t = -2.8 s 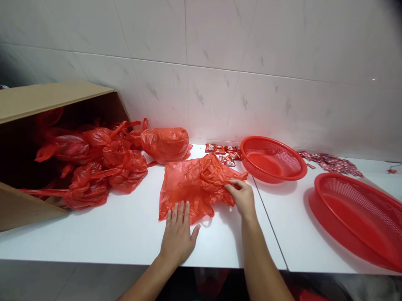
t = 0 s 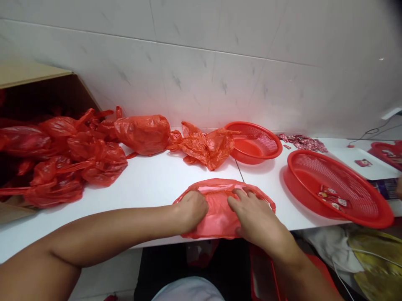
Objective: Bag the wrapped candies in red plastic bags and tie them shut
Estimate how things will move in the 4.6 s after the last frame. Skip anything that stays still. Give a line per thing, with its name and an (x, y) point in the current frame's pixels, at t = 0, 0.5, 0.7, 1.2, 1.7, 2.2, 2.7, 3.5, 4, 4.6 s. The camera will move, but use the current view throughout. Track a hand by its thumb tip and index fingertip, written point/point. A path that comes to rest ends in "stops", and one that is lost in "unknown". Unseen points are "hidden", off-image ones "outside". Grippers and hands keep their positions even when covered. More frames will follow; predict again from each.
red plastic bag: (219, 211) (217, 234) (215, 212) (226, 205) (226, 205) (223, 210) (214, 193) (214, 193) (225, 192) (210, 233)
large red plastic colander: (336, 187) (336, 187) (336, 187) (336, 187) (333, 184) (284, 152) (259, 158) (327, 179) (331, 182) (331, 182)
batch of wrapped candies: (332, 197) (332, 197) (332, 197) (332, 197) (332, 197) (271, 171) (246, 180) (208, 192) hidden hidden
left hand: (197, 223)/(198, 216) (199, 223)/(206, 217) (201, 201)/(205, 198) (212, 200)/(210, 190) (201, 206)/(201, 187) (206, 190)/(198, 173) (199, 176)/(196, 164) (185, 183)/(186, 174) (182, 168)/(182, 153) (210, 161)/(214, 155)
right hand: (241, 218)/(230, 205) (249, 234)/(233, 217) (241, 221)/(220, 188) (254, 197)/(258, 182) (331, 204)/(324, 204) (284, 204)/(286, 211) (277, 200)/(287, 198) (313, 195)/(313, 194) (267, 175)/(265, 182) (189, 181)/(194, 166)

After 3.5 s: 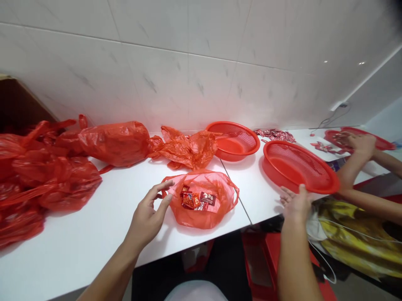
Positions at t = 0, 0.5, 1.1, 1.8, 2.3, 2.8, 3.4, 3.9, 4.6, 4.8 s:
red plastic bag: (201, 201) (208, 192) (194, 204) (192, 208) (184, 219) (180, 210) (167, 205) outside (6, 144) (6, 144)
red plastic bag: (202, 148) (202, 148) (202, 148) (202, 148) (202, 148) (202, 148) (202, 148) (202, 151) (224, 188) (209, 206)
left hand: (171, 194)/(172, 184) (166, 179)/(165, 164) (192, 172)/(196, 164) (190, 206)/(185, 172) (177, 186)/(186, 193) (146, 202)/(145, 206) (157, 208)/(160, 206) (120, 169)/(93, 147) (210, 186)/(207, 174) (204, 184)/(197, 189)
right hand: (290, 184)/(290, 183) (249, 174)/(248, 180) (173, 194)/(178, 177) (178, 196)/(180, 203) (189, 189)/(176, 196) (215, 213)/(211, 222) (178, 199)/(180, 193) (206, 167)/(212, 163) (229, 200)/(227, 199) (212, 223)/(214, 217)

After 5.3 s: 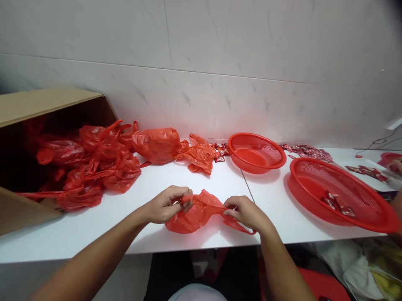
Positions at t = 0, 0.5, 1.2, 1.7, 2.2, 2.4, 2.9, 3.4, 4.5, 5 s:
red plastic bag: (198, 212) (211, 194) (215, 211) (222, 201) (219, 191) (217, 190) (213, 197) (213, 199) (215, 192) (220, 189)
large red plastic colander: (340, 194) (340, 194) (340, 194) (340, 194) (351, 197) (353, 172) (262, 142) (247, 150) (329, 189) (333, 190)
batch of wrapped candies: (337, 204) (337, 204) (337, 204) (337, 204) (347, 209) (345, 192) (244, 170) (232, 180) (214, 196) (211, 189)
left hand: (189, 204)/(185, 210) (190, 197)/(192, 199) (194, 223)/(195, 216) (204, 215)/(210, 193) (201, 202)/(204, 198) (201, 197)/(200, 193) (195, 189)/(192, 180) (197, 193)/(196, 186) (194, 179)/(193, 175) (197, 179)/(194, 181)
right hand: (226, 210)/(223, 212) (234, 187)/(236, 194) (213, 217)/(214, 195) (329, 212)/(331, 215) (334, 220)/(328, 212) (326, 213)/(316, 203) (262, 188)/(263, 186) (257, 192)/(258, 187) (338, 211)/(320, 206) (247, 177)/(249, 185)

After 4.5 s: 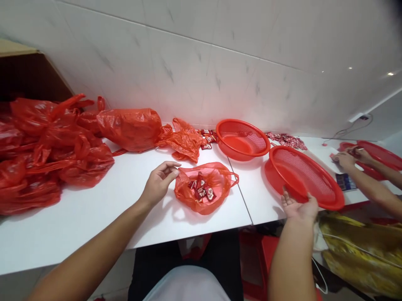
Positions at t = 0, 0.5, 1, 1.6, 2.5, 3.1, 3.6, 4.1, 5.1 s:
red plastic bag: (203, 188) (209, 185) (210, 218) (222, 214) (218, 220) (210, 194) (196, 186) (147, 172) outside
red plastic bag: (185, 143) (185, 143) (185, 143) (185, 143) (185, 143) (185, 143) (185, 143) (185, 143) (188, 169)
left hand: (178, 172)/(177, 167) (182, 173)/(178, 174) (220, 185)/(217, 181) (216, 189)/(213, 180) (229, 187)/(229, 191) (189, 182)/(187, 173) (185, 188)/(193, 174) unknown
right hand: (308, 195)/(294, 191) (236, 168)/(237, 177) (194, 201)/(194, 170) (225, 160)/(209, 176) (225, 191)/(224, 175) (242, 201)/(232, 200) (217, 197)/(222, 182) (220, 198)/(224, 187) (210, 191)/(215, 180)

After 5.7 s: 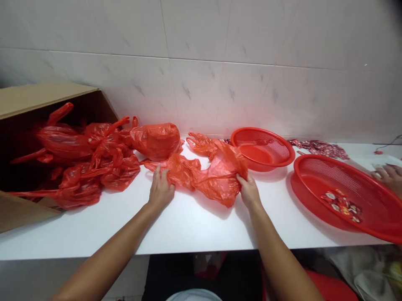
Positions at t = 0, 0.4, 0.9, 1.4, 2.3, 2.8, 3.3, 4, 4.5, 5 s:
red plastic bag: (221, 176) (236, 191) (236, 204) (236, 203) (225, 214) (225, 214) (235, 210) (253, 212) (245, 210) (239, 209)
red plastic bag: (179, 171) (190, 170) (187, 168) stops
large red plastic colander: (349, 197) (349, 197) (349, 197) (349, 197) (349, 197) (349, 197) (349, 197) (351, 192) (364, 164) (335, 173)
batch of wrapped candies: (342, 206) (342, 206) (342, 206) (342, 206) (342, 206) (342, 206) (342, 206) (342, 206) (361, 179) (286, 195)
left hand: (172, 183)/(170, 170) (186, 164)/(188, 159) (223, 188)/(220, 175) (226, 197)/(225, 190) (212, 220)/(209, 226) (207, 209)/(204, 201) (230, 222)/(232, 198) (231, 203)/(230, 199) (220, 187)/(218, 182) (218, 179)/(211, 174)
right hand: (236, 175)/(234, 171) (254, 192)/(249, 184) (256, 201)/(247, 193) (255, 201)/(246, 191) (233, 215)/(235, 208) (239, 239)/(234, 196) (243, 215)/(243, 215) (375, 220)/(367, 225) (336, 225)/(333, 224) unknown

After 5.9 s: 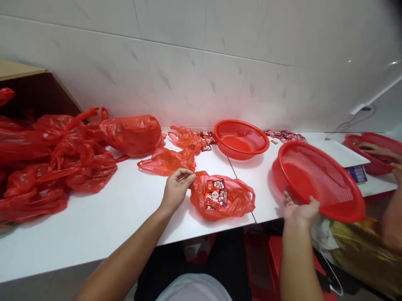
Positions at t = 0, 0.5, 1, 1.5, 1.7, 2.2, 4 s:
red plastic bag: (221, 197) (221, 194) (224, 186) (225, 193) (224, 197) (226, 193) (38, 137)
left hand: (197, 175)/(192, 176) (198, 174)/(194, 167) (191, 156)/(186, 148) (233, 154)/(236, 147) (222, 162)/(222, 158) (227, 184)/(227, 168) (55, 152)/(36, 140)
right hand: (307, 195)/(299, 191) (253, 190)/(254, 194) (268, 171)/(266, 177) (213, 163)/(214, 165) (225, 153)/(227, 168) (226, 177)/(223, 182) (235, 198)/(232, 204)

